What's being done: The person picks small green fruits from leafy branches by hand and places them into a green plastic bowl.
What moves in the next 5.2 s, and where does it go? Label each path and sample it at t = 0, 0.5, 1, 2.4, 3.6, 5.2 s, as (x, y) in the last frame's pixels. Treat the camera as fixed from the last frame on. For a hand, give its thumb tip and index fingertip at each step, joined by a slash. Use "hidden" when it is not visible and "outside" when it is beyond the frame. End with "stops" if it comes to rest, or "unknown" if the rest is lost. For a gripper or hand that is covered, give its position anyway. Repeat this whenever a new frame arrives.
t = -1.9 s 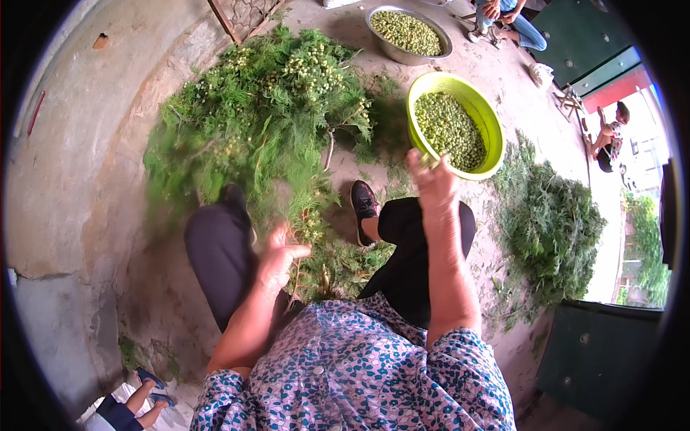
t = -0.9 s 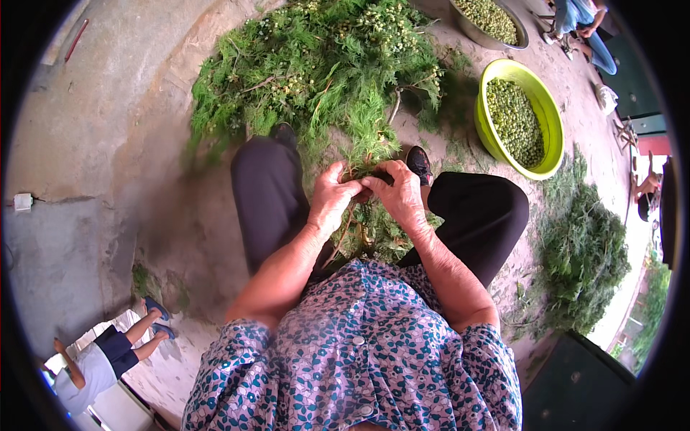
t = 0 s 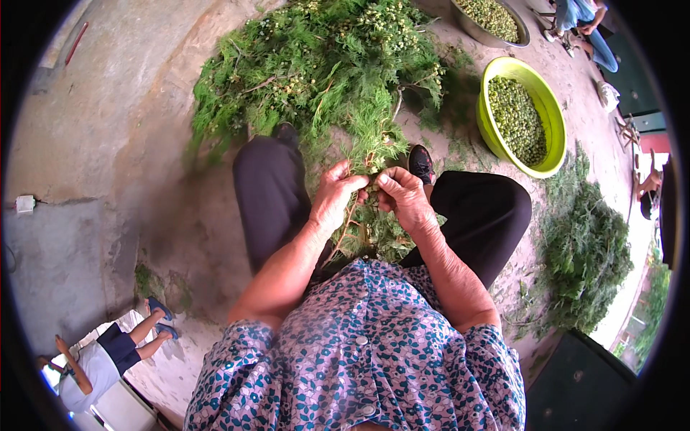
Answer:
leafy cypress branch with small green fruits: (370, 154) (373, 153) (378, 154) (366, 152) (362, 155) (347, 153)
right hand: (380, 177)/(380, 183) (373, 183)/(376, 164) (386, 171)/(385, 169) (368, 179)/(370, 172) (541, 149)/(530, 140) (472, 143)/(466, 132)

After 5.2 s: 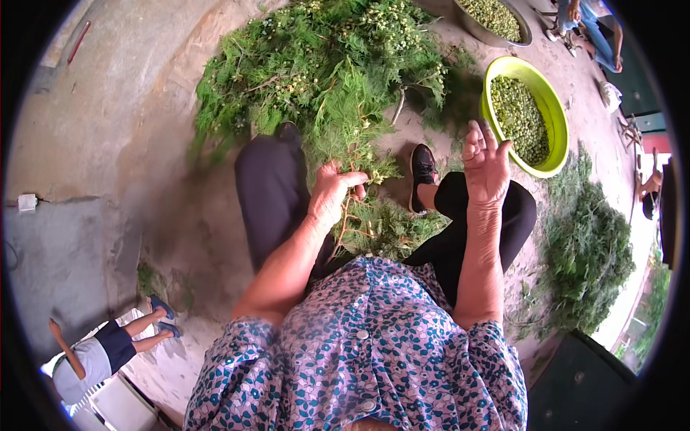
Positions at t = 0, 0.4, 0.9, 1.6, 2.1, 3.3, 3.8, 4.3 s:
right hand: (476, 141)/(470, 131) (375, 181)/(378, 164) (405, 169)/(402, 164) (377, 175)/(379, 170) (474, 137)/(464, 129) (370, 180)/(371, 176) (397, 177)/(395, 174) (401, 165)/(396, 163)

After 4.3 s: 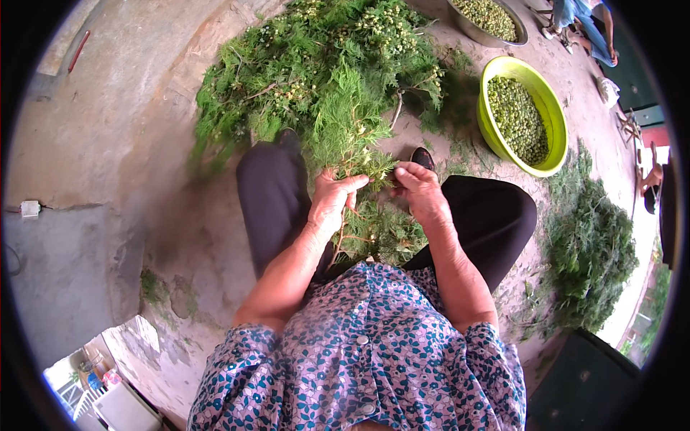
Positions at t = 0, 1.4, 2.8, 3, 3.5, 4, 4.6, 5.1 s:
leafy cypress branch with small green fruits: (351, 153) (353, 157) (364, 132) (362, 120) (337, 86) (335, 43) (343, 38) (342, 34)
left hand: (364, 179)/(359, 173) (369, 185)/(359, 173) (356, 146)/(360, 144) (354, 138)/(358, 134) (339, 101)/(339, 98) (334, 49)/(337, 49) (347, 42)/(348, 41) (347, 40)/(347, 41)
right hand: (398, 170)/(393, 168) (384, 179)/(377, 184) (383, 165)/(378, 156) (380, 154)/(375, 143) (358, 119)/(364, 116) (354, 52)/(356, 45) (358, 46)/(358, 41) (366, 34)/(362, 33)

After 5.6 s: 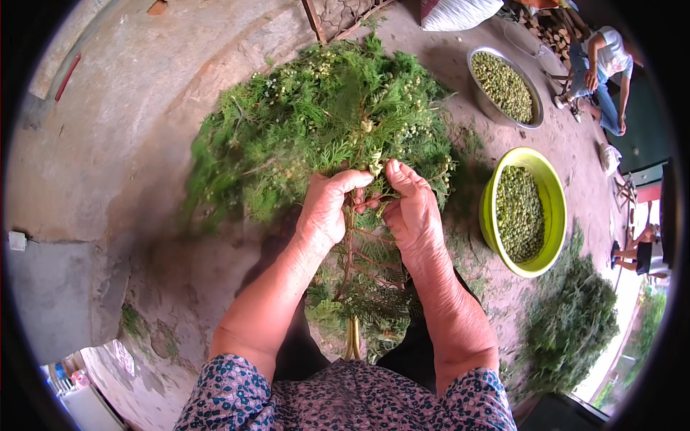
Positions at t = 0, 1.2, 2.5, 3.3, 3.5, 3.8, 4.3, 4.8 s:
leafy cypress branch with small green fruits: (362, 162) (369, 160) (369, 163) (373, 159) (366, 161) (381, 168) (401, 184) (391, 162)
left hand: (367, 173)/(367, 172) (375, 172)/(377, 165) (370, 175)/(374, 171) (377, 182)/(377, 172) (381, 181)/(378, 168) (389, 185)/(382, 181) (386, 166)/(403, 174) (399, 182)/(396, 176)
right hand: (393, 161)/(380, 165) (384, 163)/(384, 160) (378, 174)/(379, 171) (386, 169)/(386, 169) (386, 169)/(381, 180) (455, 177)/(445, 178) (559, 205)/(551, 197) (421, 188)/(418, 172)

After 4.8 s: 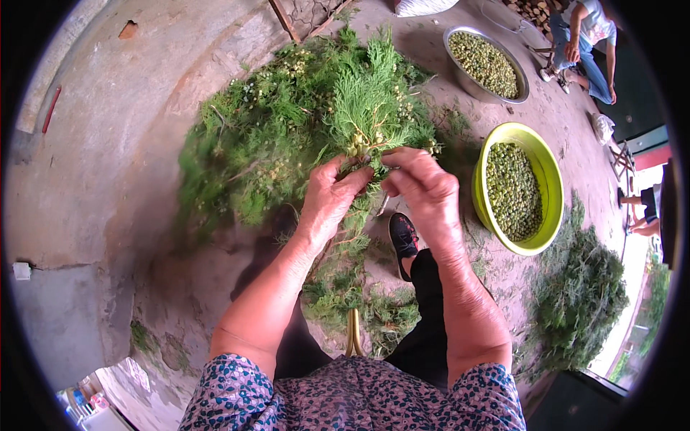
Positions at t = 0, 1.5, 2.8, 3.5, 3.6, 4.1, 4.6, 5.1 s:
leafy cypress branch with small green fruits: (361, 151) (387, 162) (371, 160) (414, 244) (424, 258) (369, 337) (343, 319) (350, 299)
left hand: (372, 171)/(370, 164) (379, 181)/(380, 186) (368, 177)/(365, 177) (406, 282)/(402, 284) (413, 294)/(405, 300) (347, 363)/(331, 363) (338, 334)/(322, 335) (341, 308)/(336, 308)
right hand: (394, 174)/(389, 158) (410, 157)/(403, 161) (376, 187)/(381, 174) (481, 277)/(475, 267) (473, 298)/(468, 293) (357, 366)/(367, 351) (356, 334)/(354, 307) (353, 317)/(354, 294)

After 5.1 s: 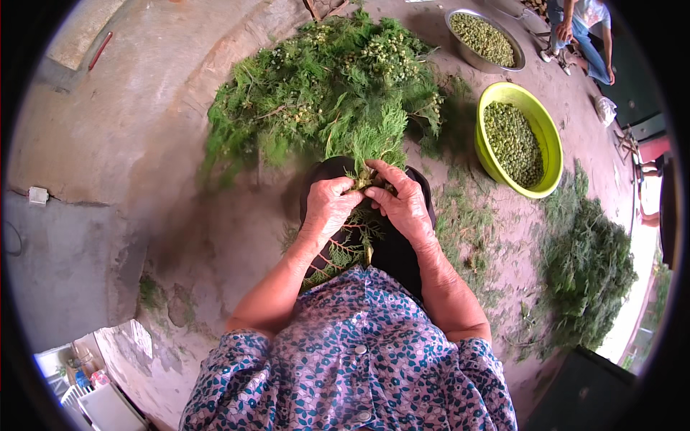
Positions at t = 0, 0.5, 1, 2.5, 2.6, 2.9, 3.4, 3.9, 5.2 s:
leafy cypress branch with small green fruits: (367, 178) (370, 174) (372, 175) (371, 173) (371, 172) (368, 173) (377, 172) (378, 172) (315, 132)
left hand: (359, 192)/(354, 194) (367, 195)/(357, 194) (367, 193)/(361, 190) (360, 190)/(353, 193) (361, 189)/(354, 193) (364, 192)/(356, 196) (364, 190)/(355, 190) (365, 190)/(357, 190) (266, 110)/(259, 112)
right hand: (370, 190)/(370, 167) (372, 175)/(369, 176) (387, 158)/(381, 169) (363, 187)/(372, 177) (364, 186)/(373, 176) (371, 186)/(369, 185) (456, 186)/(456, 179) (541, 181)/(534, 176) (392, 190)/(390, 206)

